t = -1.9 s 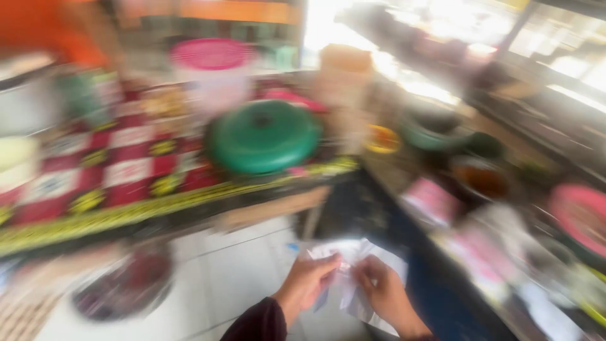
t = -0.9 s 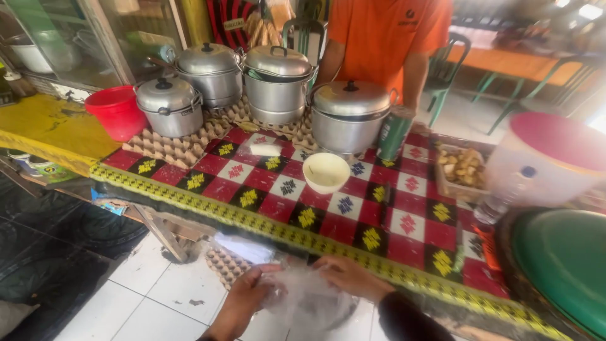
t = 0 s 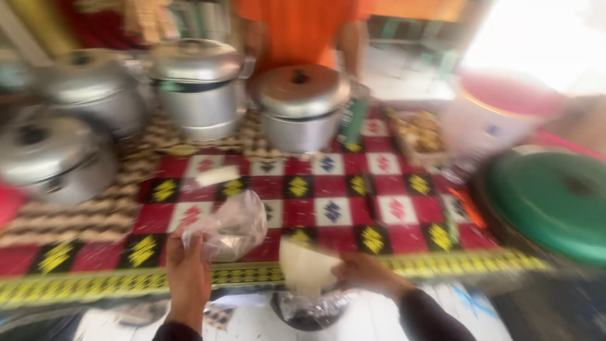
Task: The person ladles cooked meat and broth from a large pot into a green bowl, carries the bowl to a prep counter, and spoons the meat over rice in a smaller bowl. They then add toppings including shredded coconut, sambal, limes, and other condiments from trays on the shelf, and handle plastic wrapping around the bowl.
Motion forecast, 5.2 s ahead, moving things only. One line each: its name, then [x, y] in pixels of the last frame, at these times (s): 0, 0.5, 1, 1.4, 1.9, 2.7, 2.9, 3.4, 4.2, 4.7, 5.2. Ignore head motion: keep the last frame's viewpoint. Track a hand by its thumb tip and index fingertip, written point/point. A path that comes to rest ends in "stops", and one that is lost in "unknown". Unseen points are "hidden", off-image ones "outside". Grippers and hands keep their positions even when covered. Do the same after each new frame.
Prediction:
clear plastic bag: [230, 228] [416, 253] outside outside outside outside outside outside outside outside hidden
small cream bowl: [309, 266] [443, 327] outside outside outside outside outside outside outside outside outside
left hand: [196, 237]/[191, 228] [385, 242]/[386, 224] outside outside outside outside outside outside outside outside unknown
right hand: [337, 271]/[334, 270] outside outside outside outside outside outside outside outside unknown

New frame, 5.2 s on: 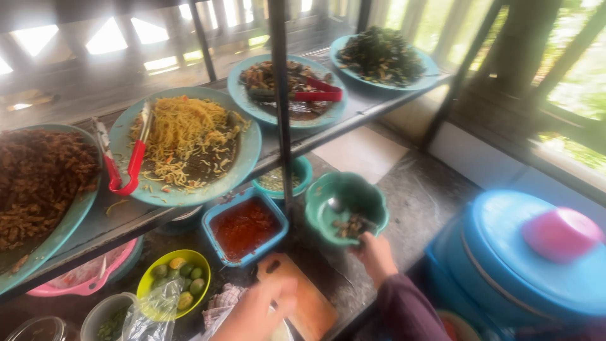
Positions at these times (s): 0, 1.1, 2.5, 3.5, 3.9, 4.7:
left hand: [294, 297]/[294, 268] outside unknown

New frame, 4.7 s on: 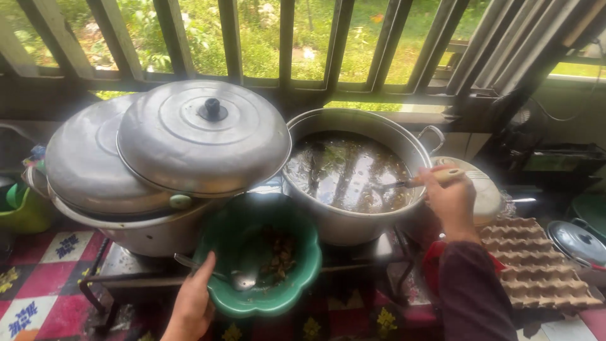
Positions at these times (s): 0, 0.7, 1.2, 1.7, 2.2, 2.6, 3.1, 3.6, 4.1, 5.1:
green scalloped bowl: [258, 254] [276, 272] [284, 266] [287, 266] [284, 261] [279, 253] [282, 254] [286, 252] [284, 255] [282, 264]
metal spoon: [220, 273] [240, 304] [247, 297] [250, 296] [247, 288] [240, 280] [243, 280] [247, 276] [246, 278] [238, 287]
wooden-handled ladle: [417, 182] [414, 161] [397, 182] [404, 185] [386, 196] [397, 188] [436, 220] [431, 199] [424, 205] [380, 174]
left hand: [210, 255]/[222, 253] [227, 286]/[241, 279] [234, 278]/[244, 275] [238, 276]/[247, 275] [233, 266]/[242, 264] [227, 257]/[238, 256] [230, 255]/[243, 254] [232, 251]/[244, 250] [234, 251]/[244, 247] [227, 263]/[235, 263]
right hand: [423, 170]/[430, 173] [410, 140]/[408, 146] [391, 176]/[385, 167] [401, 175]/[392, 171] [399, 173]/[390, 173] [427, 166]/[415, 167] [466, 208]/[451, 200] [486, 177]/[471, 174] [445, 213]/[443, 203] [381, 170]/[374, 165]

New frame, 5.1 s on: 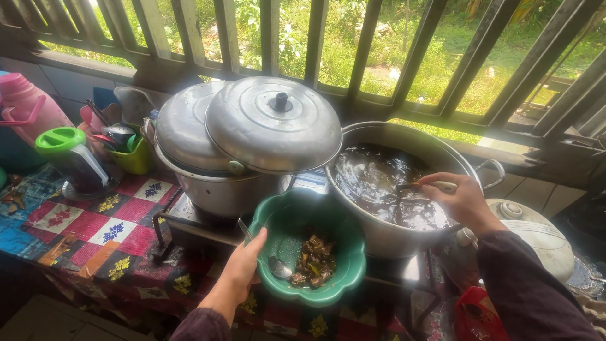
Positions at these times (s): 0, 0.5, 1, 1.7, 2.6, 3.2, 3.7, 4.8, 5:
green scalloped bowl: [308, 248] [308, 246] [310, 243] [315, 246] [320, 251] [319, 245] [313, 251] [312, 247] [312, 246]
metal spoon: [267, 254] [268, 251] [271, 252] [277, 254] [282, 260] [278, 254] [273, 260] [273, 255] [272, 254]
wooden-handled ladle: [417, 188] [424, 199] [426, 213] [446, 201] [461, 212] [424, 233] [427, 191] [428, 213] [429, 216]
left hand: [262, 230]/[270, 235] [264, 228]/[271, 232] [267, 227]/[277, 233] [273, 228]/[285, 234] [277, 234]/[286, 237] [274, 230]/[285, 231] [269, 238]/[277, 236] [268, 232]/[275, 236] [269, 232]/[277, 234]
right hand: [424, 189]/[419, 183] [438, 198]/[431, 195] [485, 210]/[474, 208] [525, 187]/[512, 190] [541, 208]/[526, 208] [497, 268]/[488, 254] [438, 210]/[432, 201] [463, 207]/[454, 206] [482, 208]/[473, 208]

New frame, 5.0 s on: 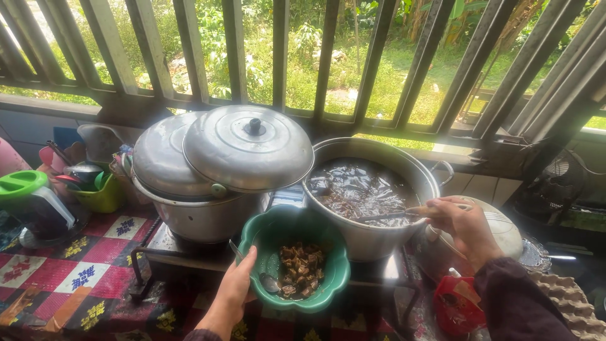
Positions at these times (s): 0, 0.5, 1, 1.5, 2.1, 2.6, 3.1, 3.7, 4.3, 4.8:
green scalloped bowl: [294, 258] [295, 257] [297, 256] [296, 256] [294, 269] [291, 273] [294, 276] [294, 270] [295, 267] [299, 263]
metal spoon: [258, 271] [259, 271] [261, 271] [260, 270] [242, 263] [238, 271] [237, 267] [235, 261] [241, 258] [243, 254]
wooden-handled ladle: [396, 215] [398, 217] [403, 197] [407, 200] [383, 213] [383, 219] [388, 226] stops
left hand: [252, 249]/[260, 251] [252, 247]/[263, 252] [255, 248]/[263, 251] [255, 246]/[265, 248] [252, 258]/[260, 257] [248, 267]/[256, 265] [250, 264]/[258, 264] [247, 258]/[256, 256] [251, 256]/[260, 254] [255, 252]/[266, 253]
right hand: [437, 201]/[430, 202] [450, 212]/[441, 209] [454, 189]/[443, 189] [474, 193]/[465, 192] [433, 254]/[430, 243] [386, 223]/[382, 217] [312, 272]/[303, 272] [343, 204]/[337, 194] [315, 232]/[317, 229] [271, 286]/[273, 277]

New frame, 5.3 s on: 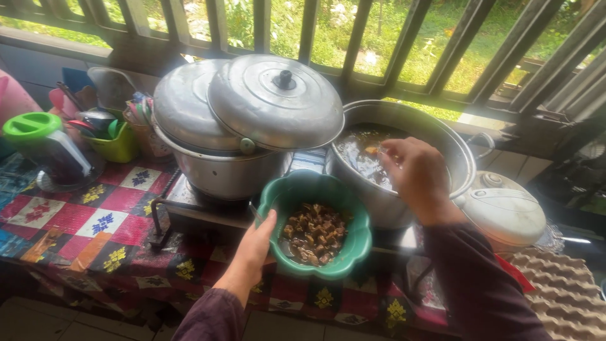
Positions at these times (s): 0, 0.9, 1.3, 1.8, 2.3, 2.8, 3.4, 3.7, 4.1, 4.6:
green scalloped bowl: [314, 224] [371, 319] outside [433, 336] outside outside outside outside outside [405, 336]
metal spoon: [259, 212] [330, 288] [398, 307] [443, 299] [439, 313] [437, 313] [431, 317] [430, 321] [433, 319] [416, 297]
left hand: [271, 212]/[277, 212] [342, 277]/[347, 270] [365, 293]/[359, 289] [367, 273]/[357, 278] [364, 265]/[356, 272] [360, 259]/[365, 263] [360, 269]/[351, 275] [359, 267]/[349, 272] [356, 260]/[362, 263] [371, 276]/[375, 289]
right hand: [380, 154]/[384, 146] [383, 283]/[381, 263] [444, 334]/[438, 325] outside outside outside outside outside outside [447, 340]/[442, 334]

